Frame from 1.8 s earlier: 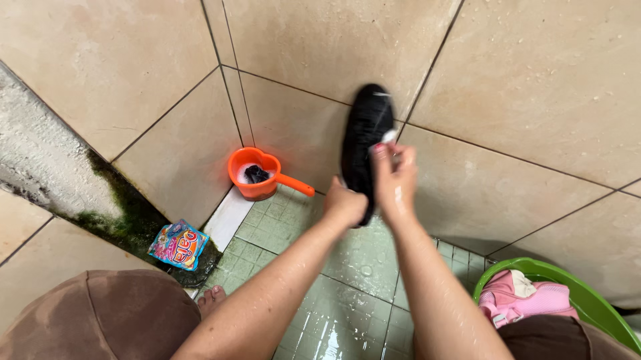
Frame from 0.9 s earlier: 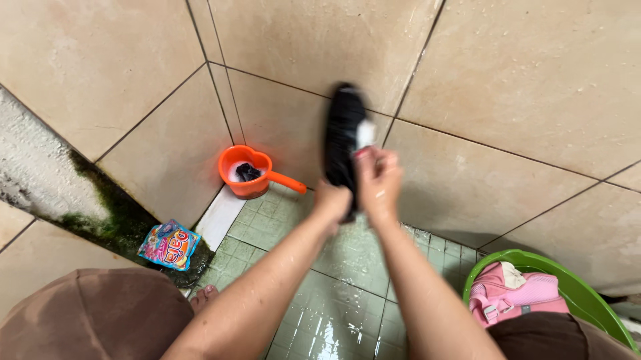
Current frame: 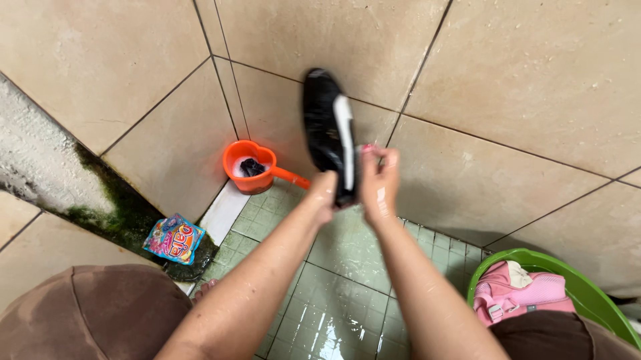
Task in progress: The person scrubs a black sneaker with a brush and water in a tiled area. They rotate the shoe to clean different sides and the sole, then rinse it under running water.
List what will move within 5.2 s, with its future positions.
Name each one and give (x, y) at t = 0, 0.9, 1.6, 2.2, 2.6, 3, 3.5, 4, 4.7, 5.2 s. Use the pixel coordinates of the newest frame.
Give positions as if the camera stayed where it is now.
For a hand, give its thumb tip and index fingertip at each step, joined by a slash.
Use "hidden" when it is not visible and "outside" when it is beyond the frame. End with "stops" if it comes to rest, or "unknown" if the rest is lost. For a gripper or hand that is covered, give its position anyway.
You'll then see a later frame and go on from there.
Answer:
black sneaker with white stripe: (330, 135) (333, 131) (341, 144) (353, 141) (349, 146) (357, 142) (358, 146) (353, 157) (323, 150) (352, 182)
wooden scrub brush: (361, 172) hidden hidden hidden (379, 177) (391, 173) (389, 169) (383, 174) (368, 169) (372, 144)
left hand: (346, 169)/(353, 173) (350, 169)/(344, 161) (352, 179)/(354, 175) (353, 182)/(352, 170) (361, 188)/(348, 176) (354, 181)/(350, 160) (358, 164)/(346, 154) (362, 172)/(345, 165) (310, 153)/(330, 157) (355, 173)/(358, 169)
right hand: (363, 149)/(367, 151) (375, 162)/(381, 170) (385, 159)/(391, 166) (375, 149)/(383, 152) (383, 151)/(388, 157) (373, 167)/(391, 154) (380, 156)/(389, 153) (371, 168)/(380, 159) (353, 164)/(362, 149) (375, 138)/(378, 137)

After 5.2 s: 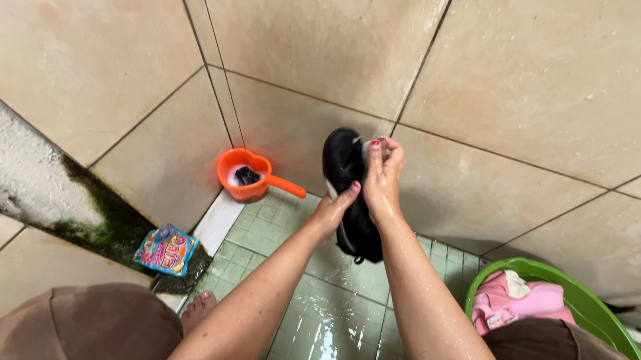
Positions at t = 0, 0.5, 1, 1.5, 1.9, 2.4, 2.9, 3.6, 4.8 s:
black sneaker with white stripe: (351, 194) (348, 195) (332, 192) (343, 203) (358, 177) (346, 185) (359, 187) (363, 171) (354, 158)
wooden scrub brush: (371, 156) (374, 166) (378, 176) (381, 185) (392, 181) (377, 184) (382, 181) (387, 175) hidden
left hand: (354, 185)/(357, 180) (347, 180)/(346, 180) (328, 178)/(333, 183) (334, 180)/(320, 188) (341, 189)/(342, 202) (347, 188)/(352, 189) (364, 191)/(378, 204) (344, 167)/(380, 164) (342, 159)/(374, 156)
right hand: (373, 151)/(377, 149) (367, 165)/(371, 167) (348, 178)/(360, 184) (361, 167)/(378, 165) (380, 157)/(400, 168) (391, 158)/(374, 166) (390, 158)/(400, 147) (394, 149)/(399, 137) (365, 159)/(373, 142)

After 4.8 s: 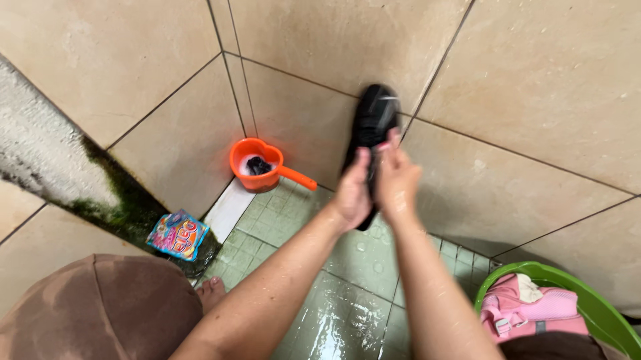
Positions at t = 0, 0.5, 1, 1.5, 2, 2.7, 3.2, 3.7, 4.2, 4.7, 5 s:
black sneaker with white stripe: (370, 150) (378, 167) (396, 156) (372, 177) (360, 166) (369, 176) (379, 177) (378, 185) (372, 184) (356, 193) (363, 193)
wooden scrub brush: hidden (402, 178) (402, 194) (407, 175) (395, 166) hidden hidden hidden hidden hidden hidden
left hand: (358, 151)/(390, 149) (389, 195)/(392, 182) (377, 173)/(382, 169) (362, 171)/(375, 180) (366, 166)/(380, 166) (372, 168)/(382, 191) (371, 169)/(390, 169) (375, 173)/(395, 177) (388, 195)/(384, 214) (380, 207)/(369, 213) (383, 213)/(375, 215)
right hand: (381, 151)/(390, 135) (413, 156)/(419, 148) (424, 159)/(404, 158) (384, 170)/(409, 159) (387, 160)/(394, 165) (384, 157)/(399, 156) (407, 147)/(424, 147) (405, 152)/(420, 152) (428, 141)/(437, 142) (382, 159)/(392, 153) (395, 160)/(406, 157)

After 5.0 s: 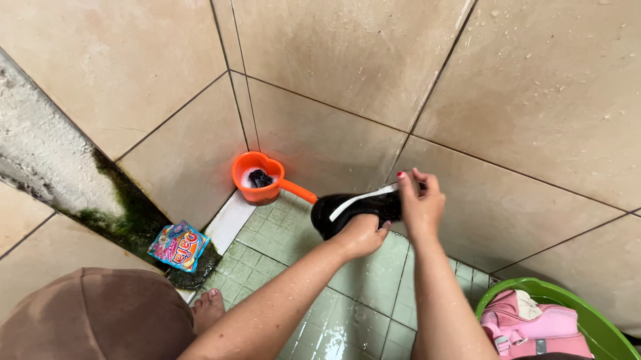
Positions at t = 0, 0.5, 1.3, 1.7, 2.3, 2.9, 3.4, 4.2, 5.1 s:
black sneaker with white stripe: (365, 206) (358, 210) (364, 205) (369, 196) (350, 188) (362, 192) (349, 169) (345, 154) (323, 155)
wooden scrub brush: hidden hidden hidden hidden hidden (383, 190) (386, 204) (394, 179) hidden
left hand: (384, 227)/(376, 229) (375, 228)/(380, 221) (373, 204)/(377, 209) (357, 186)/(376, 186) (343, 183)/(360, 180) (357, 192)/(371, 190) (336, 170)/(356, 167) (370, 179)/(369, 193) (356, 174)/(359, 196)
right hand: (397, 175)/(407, 172) (372, 185)/(382, 179) (416, 171)/(426, 166) (404, 169)/(415, 169) (367, 178)/(379, 177) (390, 170)/(395, 173) (387, 188)/(367, 188) (376, 192)/(392, 170) (395, 173)/(394, 168)

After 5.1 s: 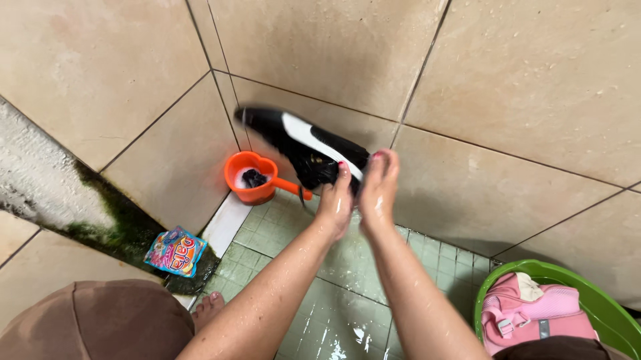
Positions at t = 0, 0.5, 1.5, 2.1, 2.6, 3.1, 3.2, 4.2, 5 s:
black sneaker with white stripe: (309, 148) (312, 164) (304, 170) (335, 187) (331, 173) (349, 177) (351, 180) (349, 214) (357, 218)
wooden scrub brush: hidden hidden (366, 178) (381, 179) (384, 192) (386, 204) (389, 209) (383, 214) (368, 165)
left hand: (343, 166)/(348, 187) (352, 180)/(358, 209) (343, 161)/(357, 172) (364, 180)/(358, 204) (361, 173)/(360, 189) (373, 232)/(370, 214) (363, 244)/(362, 230) (345, 181)/(351, 165) (350, 166)/(361, 162)
right hand: (382, 162)/(381, 156) (391, 164)/(388, 161) (385, 154)/(370, 149) (393, 153)/(388, 153) (384, 163)/(375, 164) (394, 164)/(363, 184) (385, 172)/(368, 188) (368, 210)/(366, 192) (371, 162)/(372, 152)

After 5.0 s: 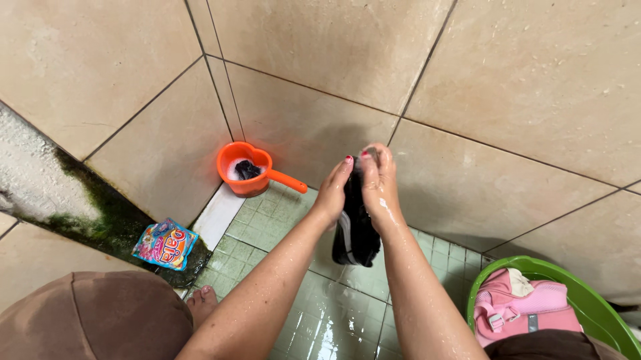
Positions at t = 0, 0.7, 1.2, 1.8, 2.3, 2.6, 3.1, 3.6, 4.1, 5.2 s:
black sneaker with white stripe: (356, 213) (357, 223) (336, 209) (357, 200) (344, 184) (353, 190) (347, 190) (343, 191) (348, 194) (358, 224)
wooden scrub brush: (369, 160) (363, 178) (378, 176) (370, 175) (365, 192) (373, 179) (371, 181) (369, 184) (366, 186) hidden
left hand: (350, 160)/(360, 156) (351, 168)/(358, 168) (355, 167)/(329, 168) (361, 152)/(340, 160) (331, 140)/(332, 158) (342, 149)/(337, 161) (318, 151)/(324, 160) (311, 148)/(328, 155) (331, 163)/(333, 160) (350, 168)/(354, 170)
right hand: (372, 156)/(373, 147) (373, 157)/(369, 157) (394, 147)/(372, 159) (385, 165)/(378, 166) (375, 180)/(376, 184) (383, 167)/(384, 169) (375, 176)/(382, 176) (353, 183)/(361, 178) (363, 171)/(363, 167) (372, 163)/(377, 166)

